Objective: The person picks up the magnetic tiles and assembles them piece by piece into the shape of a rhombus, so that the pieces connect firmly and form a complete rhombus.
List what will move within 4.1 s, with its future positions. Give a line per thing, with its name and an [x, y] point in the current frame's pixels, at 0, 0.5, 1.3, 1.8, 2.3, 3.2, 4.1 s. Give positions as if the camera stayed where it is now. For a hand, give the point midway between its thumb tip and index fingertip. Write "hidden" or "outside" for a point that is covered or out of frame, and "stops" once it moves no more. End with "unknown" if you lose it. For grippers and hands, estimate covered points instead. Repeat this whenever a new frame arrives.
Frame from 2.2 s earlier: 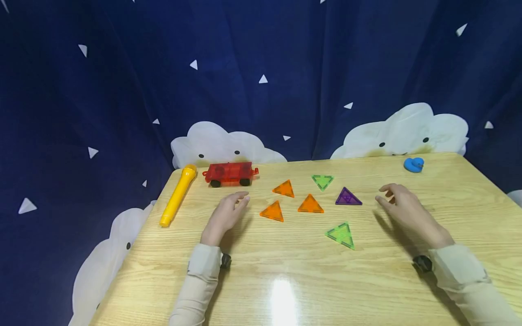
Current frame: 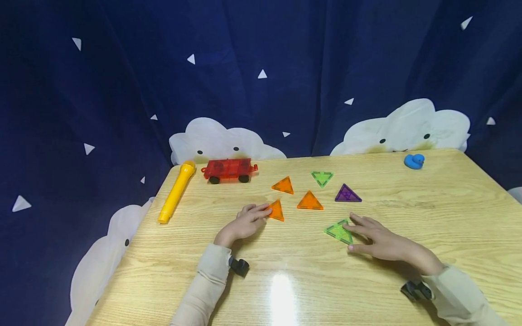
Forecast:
orange triangular magnetic tile: [275, 211] [280, 218] [280, 222] [280, 221] [280, 220] [281, 221] [294, 231]
green triangular magnetic tile: [340, 232] [340, 232] [340, 232] [341, 231] [341, 232] [337, 235] [317, 232]
left hand: [272, 214] [275, 220] [282, 220] [287, 223] [287, 222] [288, 220] [301, 232]
right hand: [347, 236] [348, 238] [343, 229] [342, 232] [342, 234] [336, 235] [319, 229]

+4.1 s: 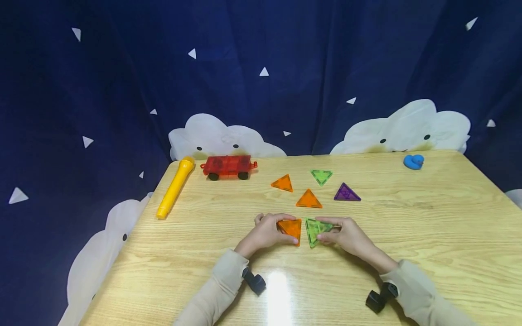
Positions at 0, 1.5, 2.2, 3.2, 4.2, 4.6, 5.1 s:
green triangular magnetic tile: [316, 230] [310, 231] [309, 233] [305, 235] stops
right hand: [318, 227] [312, 229] [310, 233] [306, 238] [308, 205] [305, 202] [311, 214]

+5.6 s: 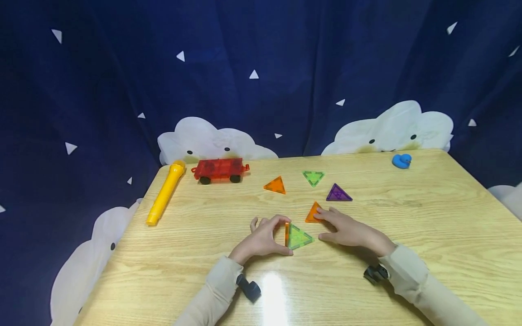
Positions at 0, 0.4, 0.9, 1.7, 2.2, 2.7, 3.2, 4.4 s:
orange triangular magnetic tile: [316, 215] [321, 217] [321, 218] [322, 217] [316, 219] [310, 222] stops
left hand: [294, 237] [294, 237] [294, 237] [295, 237] [296, 237] [296, 238] [296, 237] [299, 227]
right hand: [318, 224] [321, 222] [318, 216] [319, 219] [313, 218] [307, 218] stops

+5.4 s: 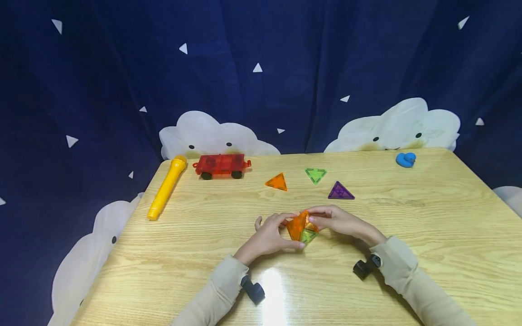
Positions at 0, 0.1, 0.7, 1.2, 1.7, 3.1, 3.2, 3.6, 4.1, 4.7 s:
orange triangular magnetic tile: [297, 226] [296, 228] [294, 235] [298, 237] [302, 245] stops
orange triangular magnetic tile: [310, 223] [310, 224] [306, 226] [304, 227] [304, 233] stops
left hand: [304, 230] [303, 232] [299, 236] [297, 237] [299, 245] [285, 221] [284, 218] [279, 201] [278, 187] [283, 185]
right hand: [309, 216] [309, 217] [307, 223] [307, 225] [309, 229] [326, 203] [328, 200] [340, 191] [340, 192] [336, 189]

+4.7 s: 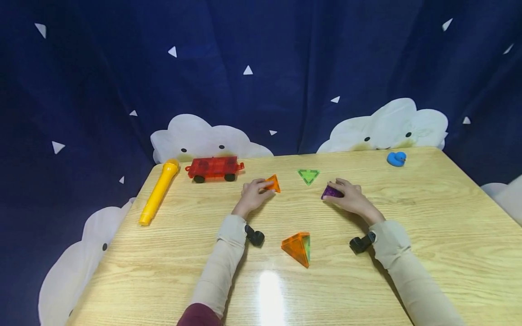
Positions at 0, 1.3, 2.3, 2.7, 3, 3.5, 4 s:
orange triangular magnetic tile: [272, 185] [274, 189] [279, 193] [281, 198] stops
purple triangular magnetic tile: [330, 192] [318, 198] [316, 196] [309, 200] [306, 200] [303, 199] [297, 199]
left hand: [276, 186] [280, 190] [284, 194] [286, 198] stops
right hand: [328, 189] [317, 199] [314, 198] [309, 199] [307, 200] [304, 199] [298, 198]

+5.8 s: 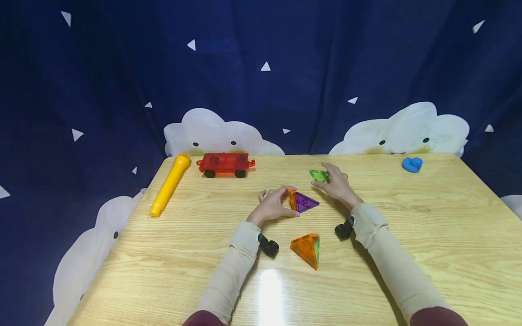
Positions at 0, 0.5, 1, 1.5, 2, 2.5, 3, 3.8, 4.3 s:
green triangular magnetic tile: [320, 176] [319, 176] [322, 181] [326, 182] [322, 184] [316, 186] [313, 188] [306, 191] [306, 193]
right hand: [320, 172] [322, 173] [321, 181] [324, 184] [325, 183] [318, 184] [315, 187] [309, 192] [307, 191]

